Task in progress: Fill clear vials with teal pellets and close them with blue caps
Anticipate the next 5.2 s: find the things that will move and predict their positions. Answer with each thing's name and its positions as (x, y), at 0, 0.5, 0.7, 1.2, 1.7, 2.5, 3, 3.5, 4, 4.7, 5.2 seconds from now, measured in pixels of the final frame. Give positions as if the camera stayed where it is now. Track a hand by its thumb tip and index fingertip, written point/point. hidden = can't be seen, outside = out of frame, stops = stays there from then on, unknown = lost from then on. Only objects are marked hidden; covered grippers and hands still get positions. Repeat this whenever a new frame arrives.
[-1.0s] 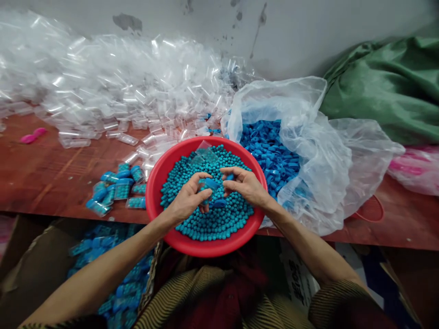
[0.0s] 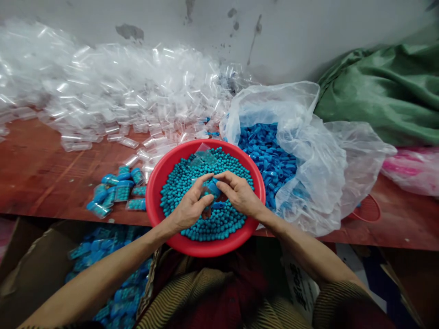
clear pellet vial with blue cap: (211, 189) (211, 190) (211, 190) (207, 189) (176, 189) (128, 190) stops
clear plastic vial: hidden hidden hidden hidden (200, 184) (199, 181) (203, 180) (208, 179) (198, 183) (218, 183) (208, 189)
blue cap: hidden hidden hidden hidden (216, 203) (216, 203) (231, 175) (222, 183) (214, 188) (231, 195) (226, 186)
left hand: (216, 196)/(214, 176) (219, 192)/(215, 179) (218, 189)/(214, 183) (213, 185)/(209, 179) unknown
right hand: (218, 183)/(212, 181) (203, 209)/(208, 176) (204, 209)/(206, 179) (205, 208)/(208, 167) (221, 195)/(219, 194) (222, 199)/(222, 200) (232, 182)/(226, 171) (235, 185)/(224, 178) (224, 185)/(222, 181) (232, 185)/(227, 183) (226, 187)/(224, 183)

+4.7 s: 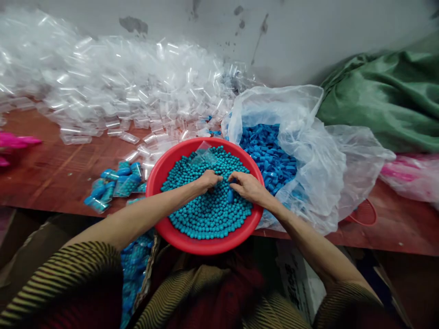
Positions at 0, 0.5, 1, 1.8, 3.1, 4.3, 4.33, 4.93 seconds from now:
clear plastic vial: (217, 182) (208, 188) (210, 189) (211, 193) (209, 195) (212, 192) (211, 191) (209, 197)
blue cap: (230, 195) (226, 185) (218, 182) (213, 186) (213, 188) (214, 183) (213, 182) (208, 189)
left hand: (224, 179)/(220, 178) (217, 182)/(214, 181) (217, 185)/(213, 185) (218, 191)/(216, 180) (215, 192)/(213, 184) (218, 186)/(216, 177) (217, 185)/(214, 176) (217, 190)/(213, 187)
right hand: (232, 185)/(227, 182) (225, 186)/(224, 182) (221, 188)/(213, 177) (221, 190)/(211, 184) (224, 188)/(218, 178) (208, 208)/(215, 166) (209, 207)/(217, 165) (201, 214)/(205, 183)

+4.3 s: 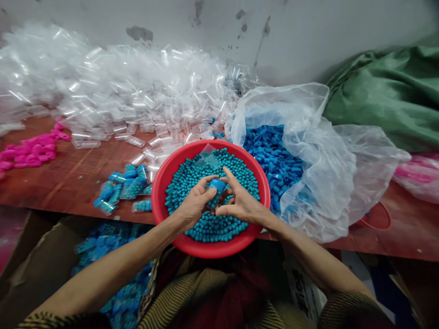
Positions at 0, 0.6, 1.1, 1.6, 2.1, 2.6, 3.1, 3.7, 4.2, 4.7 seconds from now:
clear plastic vial: (215, 194) (214, 200) (136, 178) (136, 189) stops
blue cap: (217, 185) (212, 192) (137, 169) (146, 186) stops
clear plastic vial: hidden (209, 156) (209, 156) (209, 156) (218, 164) (218, 178) (216, 182) (219, 182) (221, 189) (225, 197)
handful of blue caps: hidden hidden hidden hidden (271, 160) (272, 153) (235, 177) stops
handful of blue caps: hidden hidden hidden hidden hidden hidden hidden (260, 158) (230, 164) (221, 176)
left hand: (221, 188)/(219, 179) (221, 193)/(217, 190) (144, 173)/(142, 164) (197, 169)/(197, 158) (208, 172)/(207, 169) (212, 188)/(214, 184) (209, 191)/(211, 185) (214, 192)/(217, 186) (221, 195)/(220, 186) (217, 206)/(217, 200)
right hand: (214, 210)/(221, 167) (205, 217)/(209, 186) (218, 203)/(214, 191) (263, 166)/(259, 158) (263, 160)/(266, 152) (266, 151)/(261, 152) (258, 157)/(253, 152) (257, 160)/(258, 159) (231, 168)/(230, 165) (238, 163)/(238, 161)

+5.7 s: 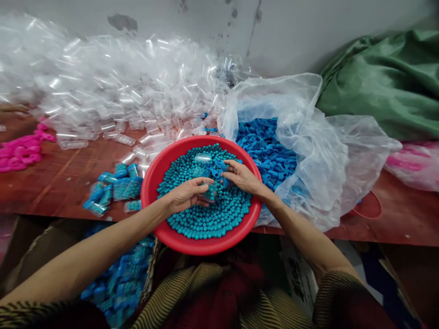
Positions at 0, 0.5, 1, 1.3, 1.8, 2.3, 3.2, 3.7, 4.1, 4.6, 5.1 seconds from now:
clear plastic vial: (209, 191) (195, 197) (193, 196) (202, 199) (217, 193) (207, 195) (208, 194) (204, 195) (206, 193) (208, 199) (168, 194)
blue cap: hidden hidden hidden hidden (225, 181) (218, 184) (210, 189) (204, 190) (205, 187) (204, 192) hidden
left hand: (211, 187)/(213, 183) (197, 193)/(200, 188) (196, 192)/(197, 188) (209, 199)/(204, 197) (219, 192)/(218, 189) (216, 198)/(215, 190) (213, 195)/(214, 181) (208, 195)/(208, 186) (209, 194)/(208, 179) (213, 195)/(211, 189) unknown
right hand: (222, 173)/(218, 162) (221, 188)/(217, 190) (213, 188)/(212, 186) (222, 185)/(219, 179) (228, 185)/(223, 177) (222, 189)/(214, 182) (216, 191)/(211, 190) (216, 190)/(211, 178) (200, 209)/(200, 178) (199, 214)/(201, 183) (211, 193)/(207, 184)

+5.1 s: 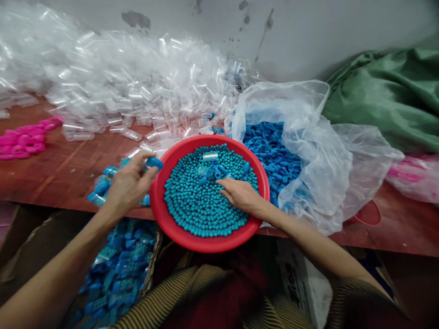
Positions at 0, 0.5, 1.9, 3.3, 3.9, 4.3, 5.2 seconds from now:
clear plastic vial: (175, 190) (135, 182) stops
clear plastic vial: (204, 170) (204, 170) (216, 168) (223, 186) (218, 189) (217, 191) (223, 187)
right hand: (218, 192)/(214, 183) (212, 197)/(212, 200) (224, 200)/(220, 202) (232, 178)/(234, 174) (231, 183)/(229, 172) (233, 178)/(225, 172) (234, 181)/(227, 181)

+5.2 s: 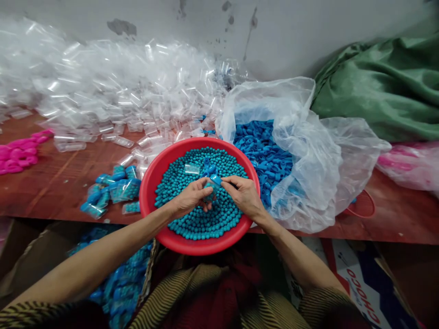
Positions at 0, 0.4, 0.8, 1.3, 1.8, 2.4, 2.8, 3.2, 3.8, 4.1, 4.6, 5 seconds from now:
clear plastic vial: (211, 189) (211, 192) (211, 193) (210, 195) (209, 192) (210, 199) (201, 192) (118, 177) hidden hidden hidden hidden
blue cap: (217, 181) (215, 185) (215, 187) (212, 188) (212, 185) (210, 189) (202, 185) (119, 170) hidden hidden hidden hidden
clear plastic vial: (192, 169) (192, 169) (192, 169) (192, 169) (192, 169) (192, 169) (192, 169) (192, 169) (167, 197) (164, 195) (163, 185) (178, 194)
left hand: (216, 189)/(217, 186) (218, 193)/(218, 179) (216, 192)/(217, 178) (217, 191)/(215, 183) (217, 191)/(214, 177) (220, 192)/(216, 187) (203, 190)/(204, 180) (123, 175)/(116, 164) (103, 191)/(106, 185) (118, 184)/(124, 178) (187, 185)/(185, 181) (193, 176)/(188, 180)
right hand: (222, 183)/(216, 183) (222, 188)/(215, 190) (223, 191)/(217, 193) (220, 192)/(215, 194) (218, 186)/(214, 172) (202, 213)/(207, 181) (205, 211)/(207, 177) (194, 175)/(194, 167) (182, 196)/(180, 196) (176, 198)/(174, 186) (180, 187)/(178, 169) (188, 176)/(188, 179)

